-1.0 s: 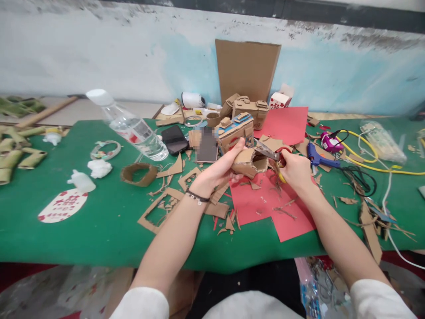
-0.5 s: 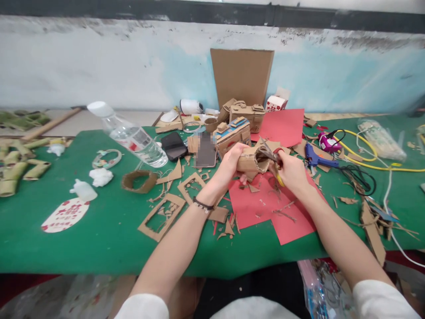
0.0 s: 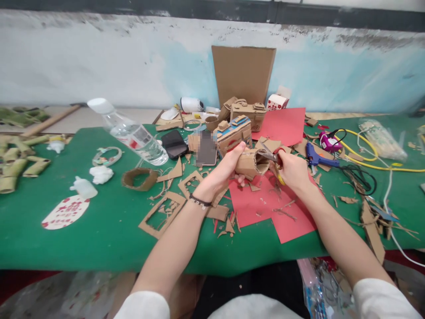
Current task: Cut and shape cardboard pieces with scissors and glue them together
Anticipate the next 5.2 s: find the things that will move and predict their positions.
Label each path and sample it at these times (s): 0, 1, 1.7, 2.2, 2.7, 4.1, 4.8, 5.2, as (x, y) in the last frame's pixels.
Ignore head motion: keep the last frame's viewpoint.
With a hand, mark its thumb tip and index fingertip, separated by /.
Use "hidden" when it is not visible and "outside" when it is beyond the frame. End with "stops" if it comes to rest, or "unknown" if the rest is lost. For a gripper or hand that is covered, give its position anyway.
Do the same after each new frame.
short cardboard tube: (252, 163) (248, 144) (243, 138) (230, 158) (257, 159) (243, 159) stops
scissors with yellow and red handles: (274, 160) (297, 147) (286, 145) (281, 157) (304, 157) stops
left hand: (245, 141)/(255, 159) (234, 134)/(249, 139) (256, 153)/(247, 133) (247, 172)/(221, 139) (271, 168)/(255, 143) (258, 165)/(240, 148) (257, 164)/(238, 147) (256, 163)/(236, 146)
right hand: (270, 161)/(276, 161) (285, 151)/(277, 135) (281, 153)/(289, 146) (285, 132)/(294, 110) (268, 143)/(257, 147) (273, 150)/(279, 151) (283, 146)/(291, 152) (283, 147)/(291, 153)

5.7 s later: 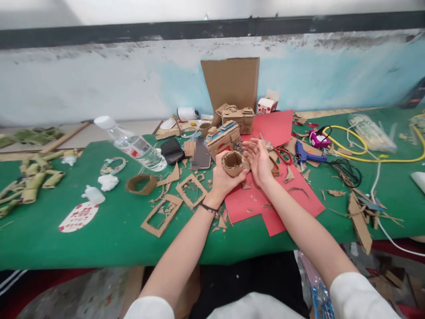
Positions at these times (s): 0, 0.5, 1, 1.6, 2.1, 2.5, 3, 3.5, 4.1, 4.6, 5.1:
short cardboard tube: (232, 164) (232, 164) (242, 174) (242, 176) (243, 178) (242, 181) (243, 180) (250, 179) (247, 177) (237, 168) (228, 160)
left hand: (247, 170)/(230, 153) (248, 172)/(226, 152) (256, 176)/(250, 162) (255, 172)/(248, 175) (255, 171)/(250, 171) (252, 168)/(249, 166) (254, 170)/(246, 169) (240, 162)/(244, 163) (256, 181)/(251, 163) (259, 178)/(260, 166) (243, 163)/(225, 148)
right hand: (260, 139)/(252, 141) (252, 150)/(253, 141) (239, 158)/(253, 137) (238, 164)/(234, 158) (235, 162)/(234, 152) (230, 161)/(230, 154) (238, 155)/(235, 151) (272, 136)/(254, 149) (270, 137)/(260, 143) (231, 171)/(226, 158) (272, 153)/(272, 145)

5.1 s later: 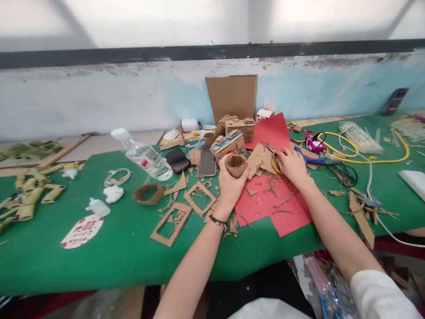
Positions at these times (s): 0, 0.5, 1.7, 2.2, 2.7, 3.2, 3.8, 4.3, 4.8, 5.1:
short cardboard tube: (236, 166) (234, 166) (239, 174) stops
scissors with yellow and red handles: (276, 157) (279, 155) hidden (276, 159) (278, 158) (289, 130) (296, 126) (268, 144) (264, 150) (264, 150)
L-shaped cardboard sheet: (260, 159) (259, 156) (276, 147) (253, 145) (242, 153) (231, 127) (235, 101) (227, 103) (234, 104) (243, 106)
left hand: (250, 168)/(232, 155) (246, 165)/(228, 154) (258, 169)/(238, 148) (229, 155)/(222, 156) (218, 152)/(220, 152) (219, 144)/(212, 142) (207, 103)/(198, 107) (201, 107)/(195, 110) (215, 104)/(210, 106) (226, 105)/(224, 107)
right hand: (274, 158)/(273, 151) (257, 163)/(252, 163) (289, 135)/(278, 136) (275, 162)/(278, 162) (281, 162)/(279, 162) (288, 139)/(287, 138) (290, 135)/(292, 133) (265, 154)/(265, 153) (263, 155)/(259, 161) (260, 156)/(259, 160)

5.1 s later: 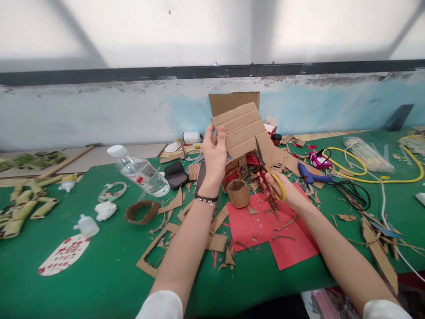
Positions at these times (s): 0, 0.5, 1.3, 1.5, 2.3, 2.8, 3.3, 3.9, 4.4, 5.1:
scissors with yellow and red handles: (265, 170) (264, 168) (262, 171) (260, 171) (263, 170) (261, 172) (266, 170) (266, 169) (279, 163) (273, 180)
L-shaped cardboard sheet: (242, 130) (249, 135) (247, 134) (247, 138) (248, 134) (247, 137) (253, 135) (254, 137) (221, 104) (240, 156)
left hand: (226, 125)/(224, 124) (248, 136)/(239, 133) (243, 135)/(232, 129) (247, 138)/(236, 131) (249, 135)/(241, 129) (249, 138)/(241, 131) (255, 140)/(246, 133) (254, 138)/(246, 132) (214, 122)/(203, 119) (228, 141)/(232, 130)
right hand: (261, 176)/(260, 179) (262, 173)/(259, 180) (258, 173)/(255, 182) (257, 174)/(255, 185) (259, 173)/(258, 180) (259, 174)/(255, 184) (261, 172)/(258, 181) (265, 171)/(254, 179) (272, 163)/(268, 167) (268, 189)/(269, 183)

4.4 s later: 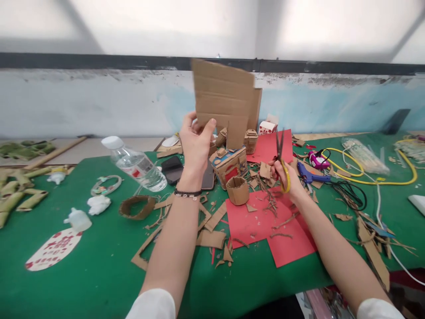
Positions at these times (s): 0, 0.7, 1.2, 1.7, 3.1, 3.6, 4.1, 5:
scissors with yellow and red handles: (280, 161) (274, 178) (280, 162) (265, 170) (262, 177) stops
L-shaped cardboard sheet: (225, 97) (242, 152) (256, 120) hidden hidden (252, 131) (253, 130) (255, 133)
left hand: (217, 116)/(205, 113) (230, 136)/(235, 126) (229, 118)/(207, 97) unknown
right hand: (273, 161)/(269, 166) (269, 187)/(269, 182) (276, 165)/(271, 173) (261, 171)/(257, 181) (255, 179)/(255, 188) stops

